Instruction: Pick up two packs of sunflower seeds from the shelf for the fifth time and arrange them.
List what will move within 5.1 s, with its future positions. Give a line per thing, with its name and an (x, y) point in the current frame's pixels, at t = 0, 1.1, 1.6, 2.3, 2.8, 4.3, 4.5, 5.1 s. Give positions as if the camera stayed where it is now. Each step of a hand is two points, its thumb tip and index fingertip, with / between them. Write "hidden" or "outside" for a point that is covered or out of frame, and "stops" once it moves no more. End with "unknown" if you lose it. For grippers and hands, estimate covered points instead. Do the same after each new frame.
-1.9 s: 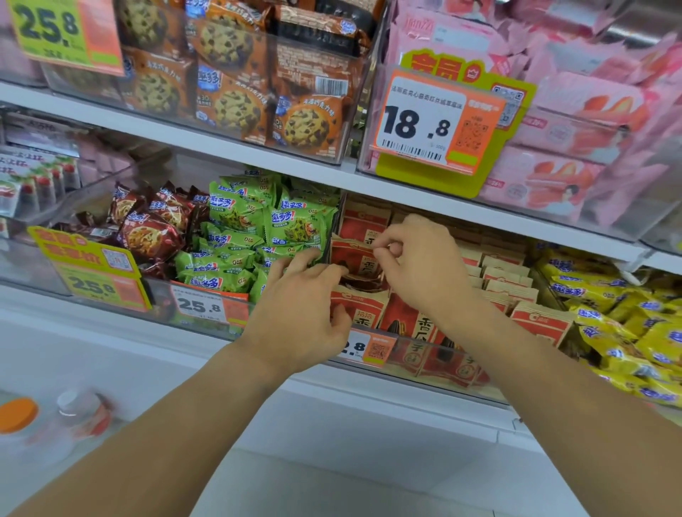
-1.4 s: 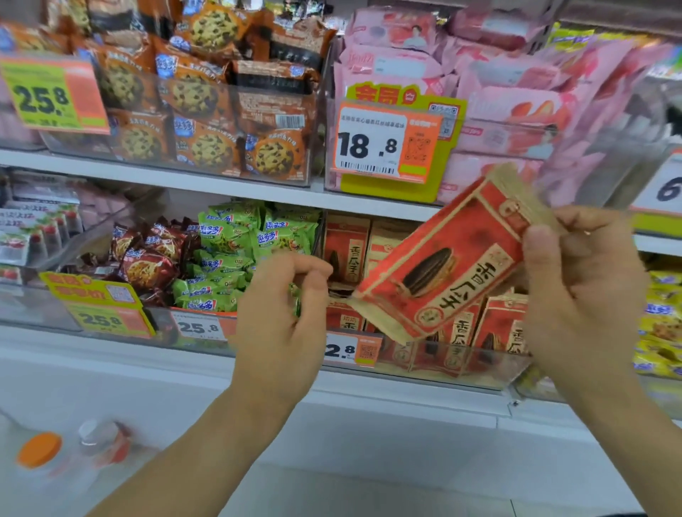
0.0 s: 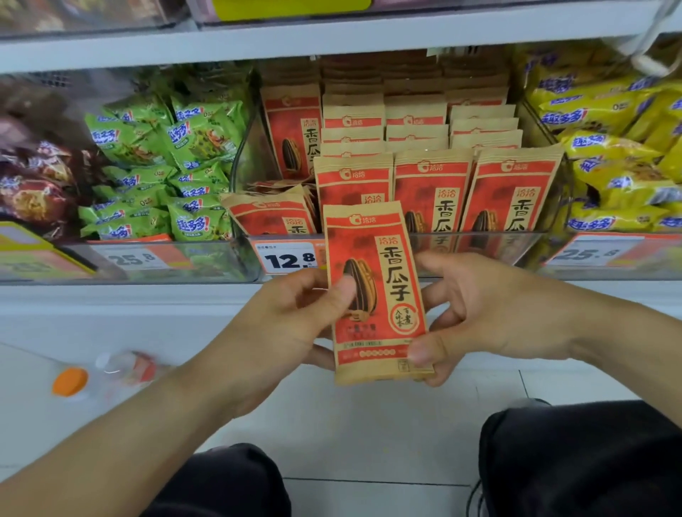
red and tan sunflower seed pack: (375, 292) (386, 342) (403, 323) (384, 259) (393, 275) (388, 343) (396, 336) (415, 267)
left hand: (348, 279)/(369, 288) (371, 288)/(374, 310) (406, 365)/(382, 389) (374, 303)/(362, 331) (399, 324)/(372, 341) (385, 274)/(421, 307) (394, 280)/(421, 293) (392, 341)/(395, 370)
right hand: (412, 365)/(371, 290) (392, 276)/(403, 309) (409, 255)/(421, 291) (395, 336)/(407, 337) (371, 366)/(402, 353) (397, 281)/(395, 290) (392, 274)/(396, 285) (414, 246)/(431, 244)

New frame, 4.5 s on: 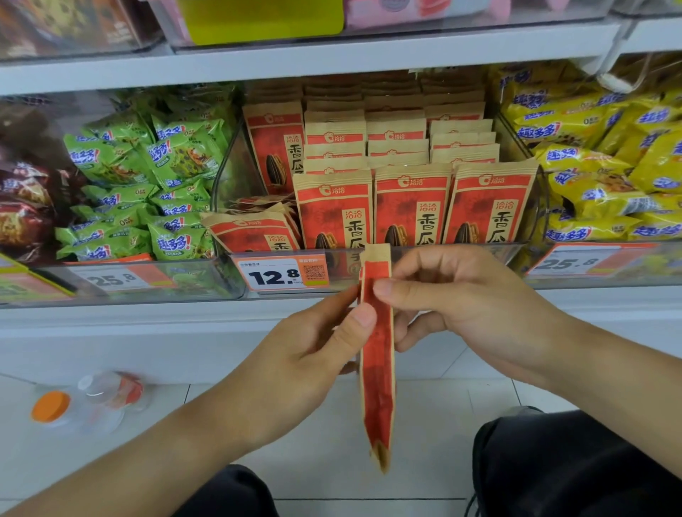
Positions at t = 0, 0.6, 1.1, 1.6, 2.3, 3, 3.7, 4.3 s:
red and tan sunflower seed pack: (377, 355) (395, 283) (384, 256) (368, 285) (374, 336) (369, 367) (375, 312) (376, 299)
left hand: (373, 298)/(402, 309) (375, 358)/(378, 389) (367, 326)/(367, 338) (362, 319)/(377, 300) (341, 304)/(349, 269) (356, 295)/(368, 273) (390, 373)/(344, 230) (369, 358)/(339, 230)
right hand: (372, 291)/(377, 302) (392, 263)/(410, 260) (385, 325)/(402, 287) (368, 360)/(374, 321) (393, 290)/(392, 270) (374, 330)/(375, 311) (406, 267)/(396, 244) (390, 297)/(386, 220)

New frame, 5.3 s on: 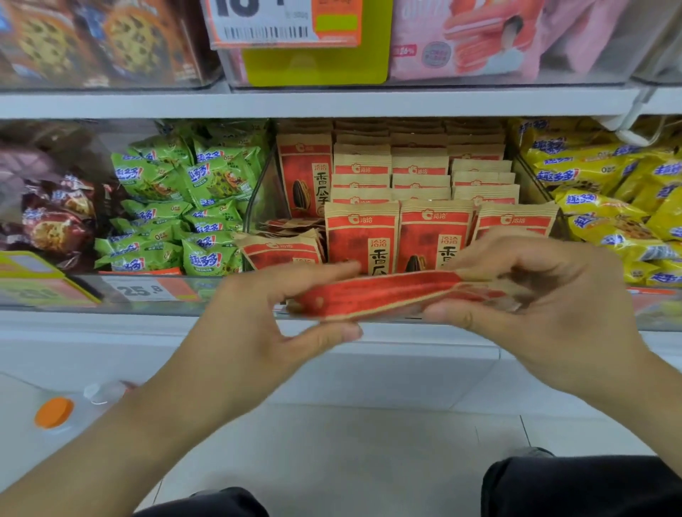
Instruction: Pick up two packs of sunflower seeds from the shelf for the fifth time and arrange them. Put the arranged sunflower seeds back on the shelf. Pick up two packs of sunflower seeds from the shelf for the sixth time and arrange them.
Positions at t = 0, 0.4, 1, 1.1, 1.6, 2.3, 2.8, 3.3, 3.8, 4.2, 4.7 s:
red and tan sunflower seed pack: (400, 295) (383, 187) (286, 208) (286, 205) (308, 225) hidden hidden hidden hidden hidden hidden
red and tan sunflower seed pack: (306, 176) (306, 176) (306, 176) (306, 176) (306, 176) (299, 197) (365, 102) (386, 343) (392, 352) (380, 327) (382, 333)
left hand: (372, 332)/(372, 264) (297, 275)/(293, 232) (273, 265)/(267, 226) (276, 264)/(269, 223) (279, 236)/(289, 193) (276, 242)/(287, 230) (198, 202)/(208, 204) (384, 295)/(369, 280) (366, 308)/(386, 315) (364, 330)/(378, 318) (314, 281)/(338, 293)
right hand: (424, 312)/(444, 294) (390, 192)/(414, 175) (299, 184)/(296, 184) (295, 180)/(293, 183) (294, 208)/(316, 220) (307, 169)/(306, 181) outside/(465, 5) (440, 250)/(439, 286) (420, 298)/(403, 318) (415, 384)/(387, 321) (431, 396)/(396, 341)

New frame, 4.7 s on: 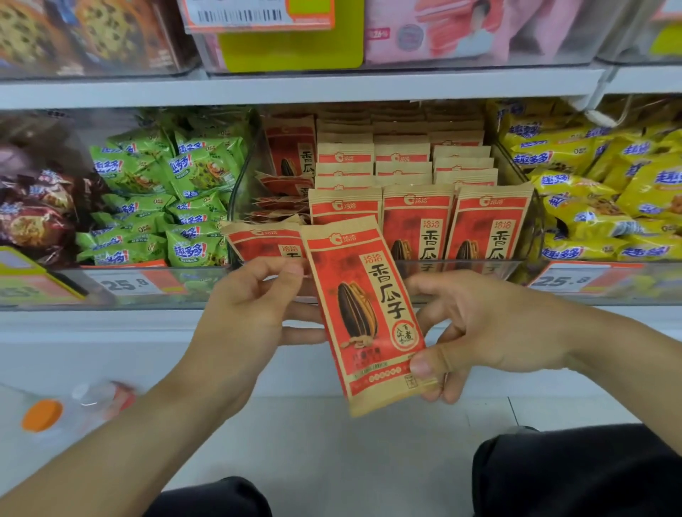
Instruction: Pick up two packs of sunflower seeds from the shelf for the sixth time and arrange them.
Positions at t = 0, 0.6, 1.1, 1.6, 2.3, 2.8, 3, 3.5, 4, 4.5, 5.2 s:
red and tan sunflower seed pack: (368, 314) (375, 356) (389, 350) (408, 288) (400, 276) (388, 315) (366, 326) (387, 320) (382, 339) (381, 344) (369, 299)
left hand: (298, 264)/(323, 276) (349, 297)/(357, 309) (379, 316)/(366, 331) (377, 364)/(377, 382) (379, 344)/(377, 360) (394, 310)/(376, 305) (396, 324)/(393, 331) (366, 324)/(390, 307) (385, 291)/(402, 272) (377, 293)/(387, 277) (382, 288)/(385, 266)
right hand: (414, 370)/(380, 321) (373, 306)/(385, 323) (387, 292)/(399, 316) (401, 269)/(421, 277) (402, 347)/(414, 313) (397, 388)/(414, 350) (369, 411)/(388, 370) (416, 279)/(401, 281) (404, 291)/(392, 290) (395, 296)/(386, 295) (382, 352)/(385, 324)

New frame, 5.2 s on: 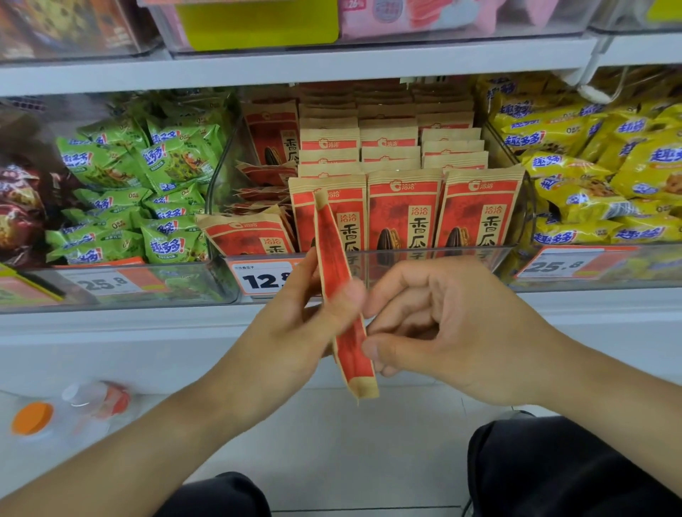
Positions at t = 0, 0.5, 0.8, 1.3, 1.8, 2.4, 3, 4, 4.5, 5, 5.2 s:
red and tan sunflower seed pack: (343, 295) (346, 312) (353, 315) (355, 334) (358, 350) (364, 351) (374, 298) (341, 291) (327, 261) (182, 174) (193, 179)
left hand: (365, 281)/(370, 256) (350, 292)/(375, 277) (335, 299)/(365, 278) (353, 288)/(356, 252) (356, 289)/(370, 267) (350, 286)/(371, 256) (384, 359)/(349, 231) (368, 337)/(380, 297) (345, 300)/(331, 247) (227, 229)/(221, 201) (223, 234)/(213, 200)
right hand: (368, 347)/(369, 319) (360, 366)/(360, 331) (378, 291)/(389, 271) (377, 305)/(391, 286) (365, 323)/(386, 300) (366, 321)/(387, 298) (391, 285)/(394, 238) (370, 306)/(376, 235) (370, 265)/(358, 241) (293, 164)/(283, 139) (265, 165)/(257, 155)

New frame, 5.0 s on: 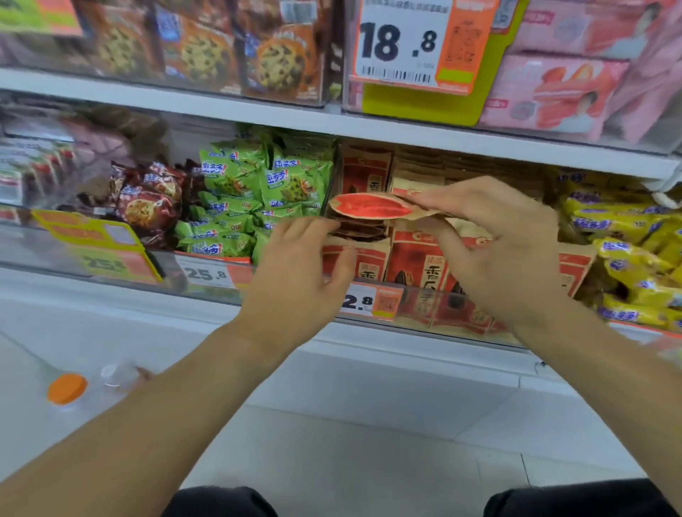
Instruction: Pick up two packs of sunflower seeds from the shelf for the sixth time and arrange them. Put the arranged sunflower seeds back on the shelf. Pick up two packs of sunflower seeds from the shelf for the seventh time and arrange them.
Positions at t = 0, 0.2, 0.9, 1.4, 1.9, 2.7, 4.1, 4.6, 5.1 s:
red and tan sunflower seed pack: (389, 208) (354, 208) (343, 210) (342, 211) hidden hidden hidden hidden hidden
red and tan sunflower seed pack: (364, 174) (364, 174) (364, 174) (365, 176) (360, 196) (531, 175) (456, 341) (459, 306) (447, 340)
left hand: (353, 251)/(339, 226) (343, 254)/(334, 224) (350, 246)/(340, 217) (351, 244)/(342, 216) (349, 244)/(338, 219) (325, 234)/(345, 202) (461, 327)/(455, 316) (460, 334)/(450, 306) (407, 273)/(421, 289)
right hand: (427, 211)/(424, 191) (385, 205)/(376, 195) (361, 200)/(359, 196) (371, 182)/(385, 182) (379, 199)/(378, 200) (661, 126)/(653, 132) (502, 314)/(474, 304) (504, 349)/(481, 294) (504, 397)/(467, 323)

